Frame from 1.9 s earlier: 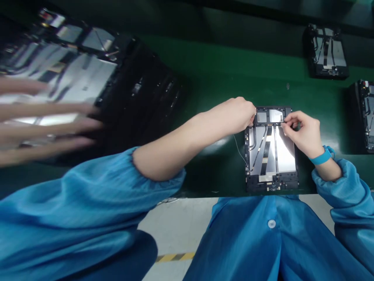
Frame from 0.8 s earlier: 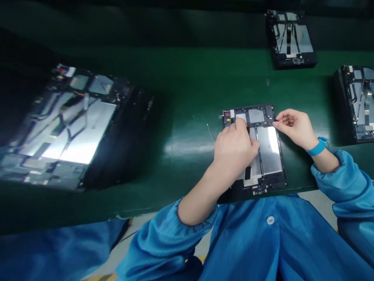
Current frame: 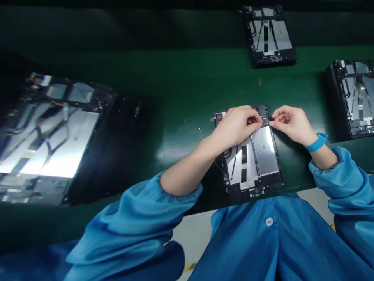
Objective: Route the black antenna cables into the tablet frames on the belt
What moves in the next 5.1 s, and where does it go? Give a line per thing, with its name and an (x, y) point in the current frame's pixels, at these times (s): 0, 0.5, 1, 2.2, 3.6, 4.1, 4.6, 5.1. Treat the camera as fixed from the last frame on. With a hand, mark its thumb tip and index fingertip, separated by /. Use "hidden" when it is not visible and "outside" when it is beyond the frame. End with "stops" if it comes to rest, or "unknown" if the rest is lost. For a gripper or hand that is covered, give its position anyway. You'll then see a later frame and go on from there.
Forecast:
left hand: (259, 124)/(261, 127) (265, 122)/(267, 122) (259, 119)/(261, 122) (212, 139)/(221, 130) (229, 159)/(220, 146) (228, 159)/(219, 147) (225, 152)/(217, 142) (223, 140)/(212, 129)
right hand: (267, 125)/(272, 120) (264, 121)/(274, 114) (264, 124)/(267, 116) (270, 112)/(277, 107) (229, 145)/(226, 153) (228, 140)/(224, 147) (227, 136)/(222, 142) (228, 128)/(221, 128)

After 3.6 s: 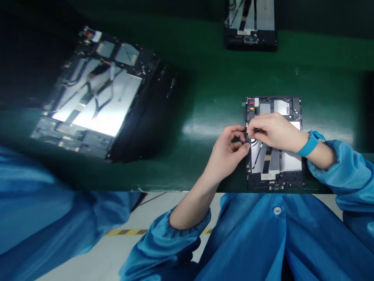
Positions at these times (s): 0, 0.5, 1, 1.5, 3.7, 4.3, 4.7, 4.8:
black tablet frame: (274, 144) (274, 145) (274, 145) (274, 145) (89, 93) stops
black tablet frame: (251, 16) (251, 16) (251, 16) (251, 16) (189, 4) (225, 12) (248, 16) (267, 51)
left hand: (252, 147)/(244, 132) (251, 146)/(244, 132) (249, 138)/(242, 127) (249, 127)/(241, 113) (192, 9)/(169, 2) unknown
right hand: (254, 133)/(250, 140) (254, 127)/(250, 133) (253, 123)/(248, 128) (256, 116)/(249, 114) (264, 128)/(264, 116) (263, 128)/(262, 117) (296, 92)/(298, 86) (316, 81)/(315, 76)

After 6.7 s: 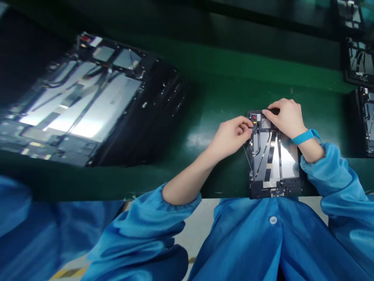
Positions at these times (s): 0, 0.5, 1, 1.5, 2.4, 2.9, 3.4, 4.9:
left hand: (251, 132)/(252, 129) (254, 136)/(250, 131) (253, 135)/(256, 131) (258, 134)/(259, 134) (252, 137)/(248, 127) (252, 129)/(250, 134) (261, 137)/(259, 137) (289, 131)/(289, 131)
right hand: (266, 110)/(268, 112) (273, 131)/(271, 133) (269, 131)/(268, 133) (273, 136)/(269, 139) (271, 144)/(268, 149) (274, 144)/(271, 148) (288, 127)/(285, 125) (293, 131)/(299, 126)

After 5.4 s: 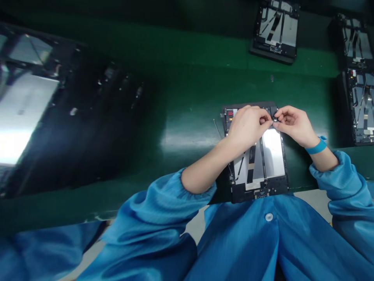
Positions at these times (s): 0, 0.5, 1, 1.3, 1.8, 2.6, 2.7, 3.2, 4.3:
left hand: (268, 122)/(270, 125) (269, 121)/(270, 125) (217, 148)/(224, 146) (226, 160)/(232, 156) (237, 172)/(233, 143) (235, 169)/(228, 140) (235, 164)/(227, 137) (234, 159)/(226, 139) (236, 128)/(222, 117)
right hand: (271, 127)/(275, 119) (274, 127)/(277, 118) (280, 117)/(284, 110) (234, 169)/(234, 169) (236, 149)/(235, 156) (233, 142)/(231, 149) (233, 142)/(231, 148) (234, 140)/(232, 145) (241, 122)/(233, 120)

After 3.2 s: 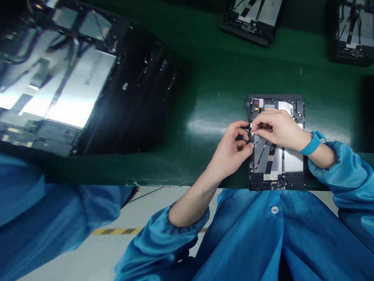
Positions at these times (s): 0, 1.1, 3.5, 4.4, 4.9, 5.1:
black tablet frame: (276, 143) (276, 143) (53, 34) hidden hidden hidden
black tablet frame: (254, 13) (254, 13) (274, 29) (276, 151) (274, 149) (274, 148)
left hand: (254, 147)/(248, 127) (258, 118)/(246, 105) (259, 42)/(249, 50) (258, 147)/(259, 145) (233, 142)/(230, 134) (234, 134)/(223, 107)
right hand: (256, 129)/(253, 134) (263, 112)/(257, 109) outside (267, 93)/(263, 95) (264, 95)/(262, 98) (273, 104)/(270, 94)

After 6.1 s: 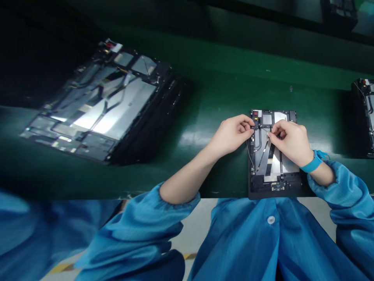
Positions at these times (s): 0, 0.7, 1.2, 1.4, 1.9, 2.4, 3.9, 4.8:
right hand: (271, 134)/(271, 135) (275, 137)/(274, 139) (278, 137)/(276, 136) (288, 126)/(289, 124) (289, 135)/(290, 133) (292, 131)/(295, 128) (293, 130)/(302, 128) (289, 129)/(298, 124)

